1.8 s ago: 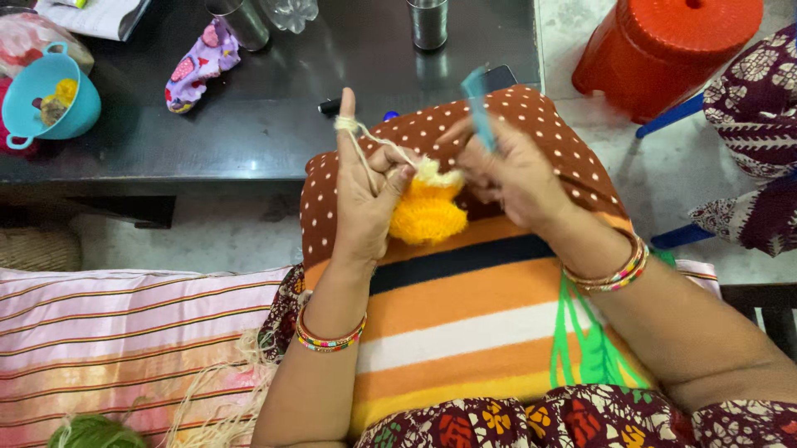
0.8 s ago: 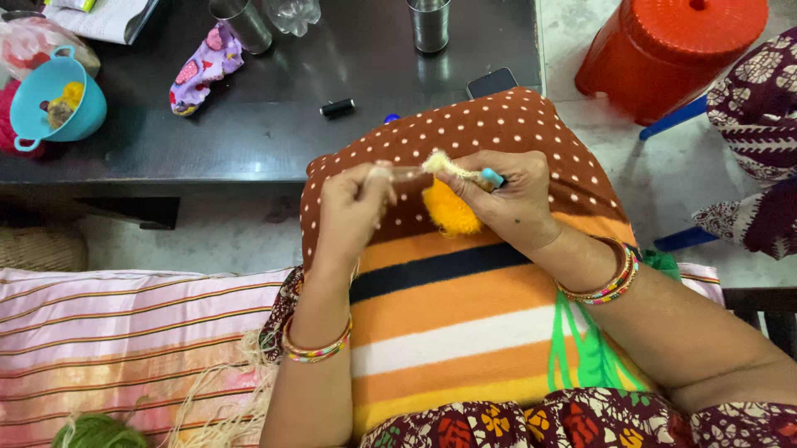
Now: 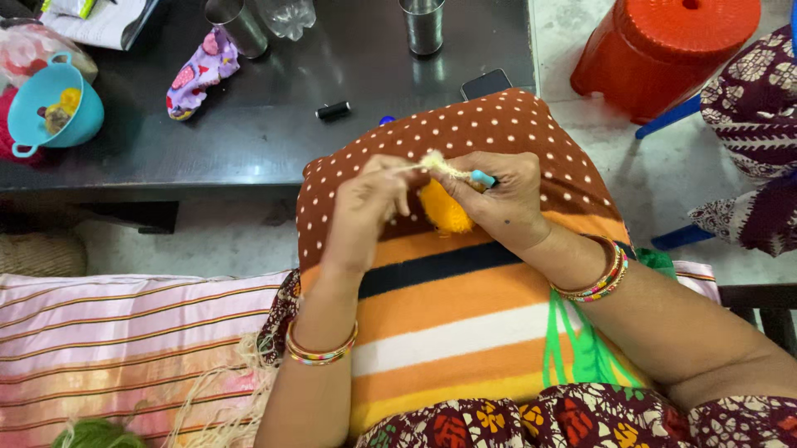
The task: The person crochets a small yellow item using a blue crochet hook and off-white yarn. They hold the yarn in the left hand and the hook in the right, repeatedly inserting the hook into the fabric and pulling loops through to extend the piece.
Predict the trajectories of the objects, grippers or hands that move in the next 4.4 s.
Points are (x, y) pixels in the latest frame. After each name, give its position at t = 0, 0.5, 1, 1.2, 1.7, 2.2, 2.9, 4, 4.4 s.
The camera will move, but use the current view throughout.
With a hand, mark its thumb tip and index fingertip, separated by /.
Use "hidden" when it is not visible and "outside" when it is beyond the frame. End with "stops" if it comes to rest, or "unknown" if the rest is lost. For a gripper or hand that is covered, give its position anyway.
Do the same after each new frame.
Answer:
blue crochet hook: (481, 178) (479, 181) (510, 153) (541, 149) (524, 165) (516, 172) (496, 194) (518, 186) (514, 189)
small yellow crochet piece: (445, 202) (444, 203) (433, 210) (433, 211) (433, 213) (433, 215) (433, 220) (434, 213) (435, 213)
off-white yarn: (389, 172) (391, 158) (363, 145) (368, 144) (365, 148) (363, 146) (351, 141) (390, 170) (392, 172)
left hand: (404, 170)/(420, 170) (393, 170)/(414, 147) (418, 176)/(368, 118) (424, 180)/(378, 120) (419, 180)/(379, 123) (420, 177)/(373, 119) (426, 181)/(344, 117) (419, 180)/(417, 161) (420, 181)/(417, 162)
right hand: (437, 171)/(438, 167) (436, 170)/(443, 175) (479, 152)/(450, 164) (556, 121)/(483, 157) (470, 168)/(478, 161) (457, 178)/(469, 168) (437, 201)/(452, 180) (457, 181)/(478, 175) (455, 184)/(473, 178)

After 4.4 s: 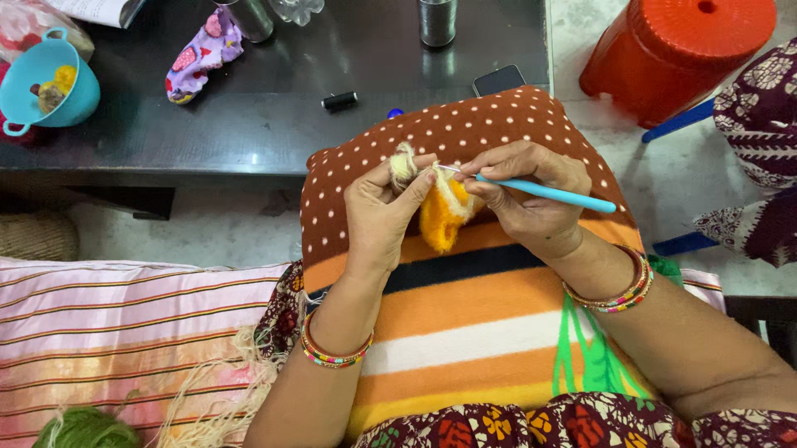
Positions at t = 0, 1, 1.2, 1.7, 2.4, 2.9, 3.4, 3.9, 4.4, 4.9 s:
blue crochet hook: (530, 188) (529, 188) (515, 188) (516, 151) (513, 138) (509, 152) (495, 209) (528, 146) (513, 163) (516, 134)
small yellow crochet piece: (445, 209) (445, 212) (444, 215) (450, 219) (454, 228) (440, 225) (447, 234) (439, 226) (443, 228) (448, 224)
off-white yarn: (402, 165) (402, 165) (399, 155) (368, 136) (367, 130) (367, 130) (378, 145) (363, 144) (367, 143) (401, 146)
left hand: (431, 176)/(429, 157) (431, 175)/(429, 155) (438, 177)/(422, 133) (444, 186)/(364, 116) (449, 187)/(361, 102) (444, 187)/(363, 108) (445, 190)/(376, 126) (435, 182)/(362, 126) (444, 186)/(361, 117) (442, 195)/(420, 129)
right hand: (470, 181)/(489, 175) (465, 180)/(483, 175) (459, 189)/(474, 175) (484, 155)/(494, 148) (493, 140)/(494, 142) (478, 162)/(488, 155) (465, 178)/(470, 178) (486, 160)/(495, 149) (468, 168)/(482, 162) (493, 151)/(491, 146)

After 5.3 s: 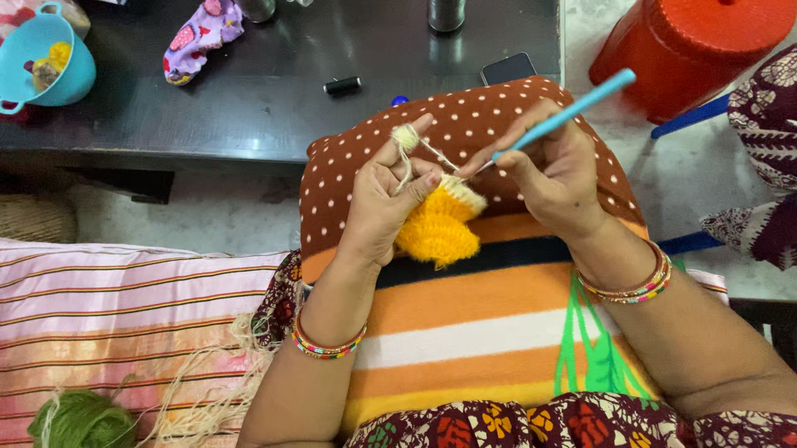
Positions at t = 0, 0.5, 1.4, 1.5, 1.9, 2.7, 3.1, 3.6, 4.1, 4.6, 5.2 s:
blue crochet hook: (548, 124) (541, 186) (509, 230) (540, 202) (511, 182) (549, 122) (523, 162) (533, 120) (498, 237) (504, 191) (508, 179)
off-white yarn: (405, 137) (413, 138) (385, 142) (389, 142) (422, 175) (394, 138) (393, 141) (413, 153) (404, 155) (394, 141) (406, 143)
left hand: (440, 177)/(426, 119) (441, 179)/(434, 123) (447, 172)/(400, 110) (446, 172)/(405, 111) (458, 192)/(455, 165) (448, 181)/(406, 111) (451, 184)/(401, 113) (448, 188)/(441, 140) (442, 184)/(429, 135) (450, 189)/(405, 117) (453, 189)/(412, 117)
right hand: (503, 159)/(511, 145) (485, 199)/(505, 177) (463, 195)/(474, 192) (482, 186)/(481, 178) (472, 182)/(490, 170) (517, 139)/(525, 127) (475, 164)/(491, 156) (507, 141)/(511, 133) (460, 207)/(467, 197) (470, 179)/(474, 174) (471, 170)/(480, 170)

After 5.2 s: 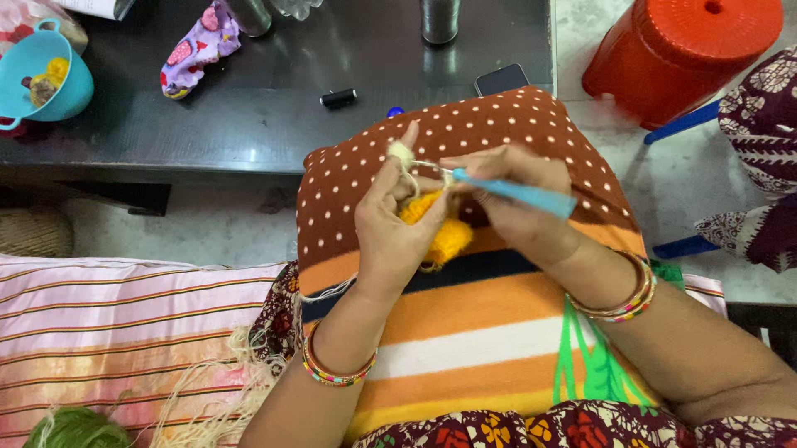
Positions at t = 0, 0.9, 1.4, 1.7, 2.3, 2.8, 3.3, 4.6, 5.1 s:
blue crochet hook: (503, 188) (492, 245) (496, 212) (543, 131) (520, 137) (492, 239) (493, 208) (502, 157) (525, 137)
small yellow crochet piece: (441, 228) (433, 228) (440, 232) (435, 228) (437, 231) (432, 229) (438, 227) (468, 241) (459, 220)
off-white yarn: (401, 153) (353, 149) (395, 157) (400, 159) (388, 147) (375, 150) (402, 168) (416, 154) (389, 146)
left hand: (448, 198)/(407, 127) (431, 189)/(355, 123) (440, 200)/(410, 136) (440, 187)/(426, 137) (441, 196)/(396, 123) (433, 193)/(386, 124) (440, 191)/(426, 156) (448, 200)/(419, 132) (449, 195)/(394, 118)
right hand: (466, 179)/(476, 179) (455, 209)/(465, 208) (466, 190)/(477, 190) (523, 135)/(527, 125) (497, 151)/(500, 141) (463, 208)/(461, 201) (462, 186)/(475, 190) (474, 174)/(488, 155) (500, 155)/(513, 146)

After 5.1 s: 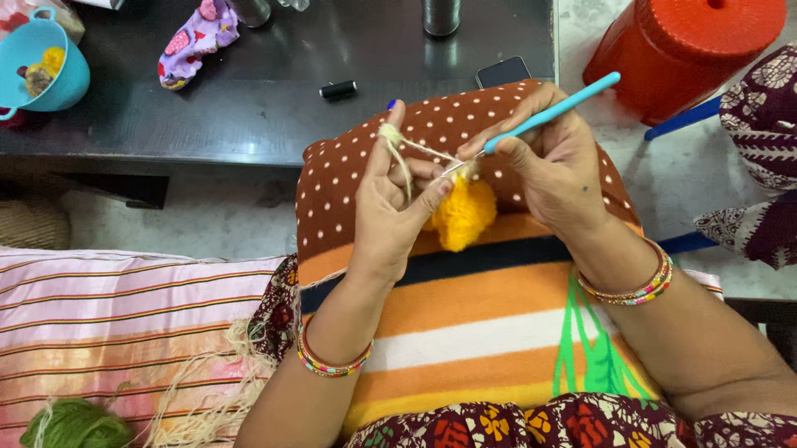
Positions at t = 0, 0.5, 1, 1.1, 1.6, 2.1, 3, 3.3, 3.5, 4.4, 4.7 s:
blue crochet hook: (528, 124) (534, 116) (514, 115) (514, 116) (503, 125) (551, 142) (530, 201) (512, 233) (511, 220) (515, 189) (524, 165)
small yellow crochet piece: (461, 210) (462, 210) (468, 214) (466, 215) (484, 233) (466, 221) (442, 226) (453, 224) (459, 229) (461, 219) (456, 208)
off-white yarn: (391, 134) (392, 142) (430, 165) (440, 171) (388, 145) (383, 133) (369, 138) (367, 139) (392, 148) (385, 138) (346, 137)
left hand: (451, 184)/(396, 107) (446, 191)/(408, 117) (453, 195)/(456, 144) (447, 188)/(464, 138) (452, 196)/(402, 113) (441, 181)/(392, 102) (428, 177)/(381, 112) (434, 184)/(376, 114) (442, 188)/(404, 124) (450, 193)/(393, 122) (444, 182)/(336, 115)
right hand: (502, 143)/(516, 135) (506, 132)/(517, 123) (496, 124)/(495, 121) (495, 128)/(496, 123) (500, 127)/(491, 129) (494, 162)/(519, 146) (474, 198)/(492, 177) (468, 215)/(478, 202) (478, 211)/(482, 202) (471, 188)/(487, 178) (485, 173)/(509, 162)

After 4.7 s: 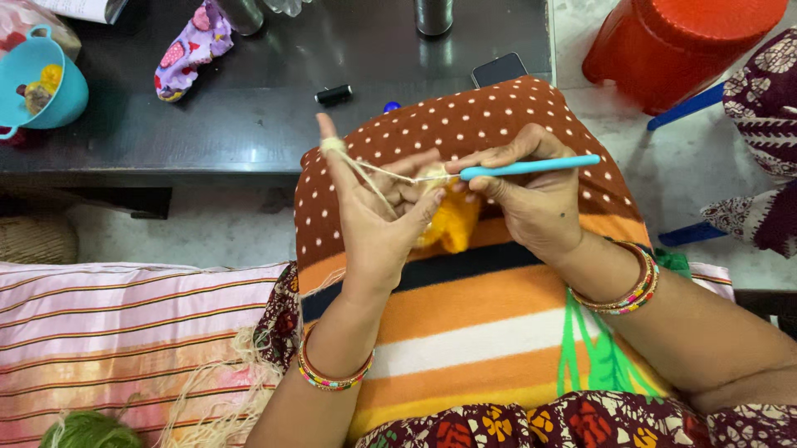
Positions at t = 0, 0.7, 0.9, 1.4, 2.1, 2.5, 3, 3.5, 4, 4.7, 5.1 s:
blue crochet hook: (516, 168) (524, 141) (487, 206) (518, 133) (513, 142) (516, 155) (511, 163) (540, 139) (503, 233) (500, 209) (545, 130)
small yellow crochet piece: (448, 214) (452, 228) (457, 225) (459, 225) (470, 230) (465, 224) (466, 224) (451, 224) (454, 239) (450, 235) (445, 235)
off-white yarn: (334, 147) (359, 140) (377, 149) (368, 152) (380, 140) (371, 137) (376, 137) (388, 143) (405, 159) (399, 174) (381, 147)
left hand: (434, 188)/(324, 125) (436, 190)/(356, 113) (434, 195)/(371, 126) (444, 193)/(365, 119) (454, 198)/(379, 115) (445, 194)/(365, 111) (450, 198)/(367, 112) (430, 198)/(399, 118) (437, 207)/(418, 143) (438, 202)/(427, 174) (434, 193)/(398, 123)
right hand: (476, 178)/(501, 165) (494, 159)/(506, 147) (456, 186)/(470, 185) (498, 150)/(505, 140) (479, 165)/(491, 148) (475, 174)/(495, 158) (465, 173)/(490, 159) (491, 169)/(514, 148) (467, 217)/(469, 207) (465, 197)/(476, 193) (512, 150)/(523, 139)

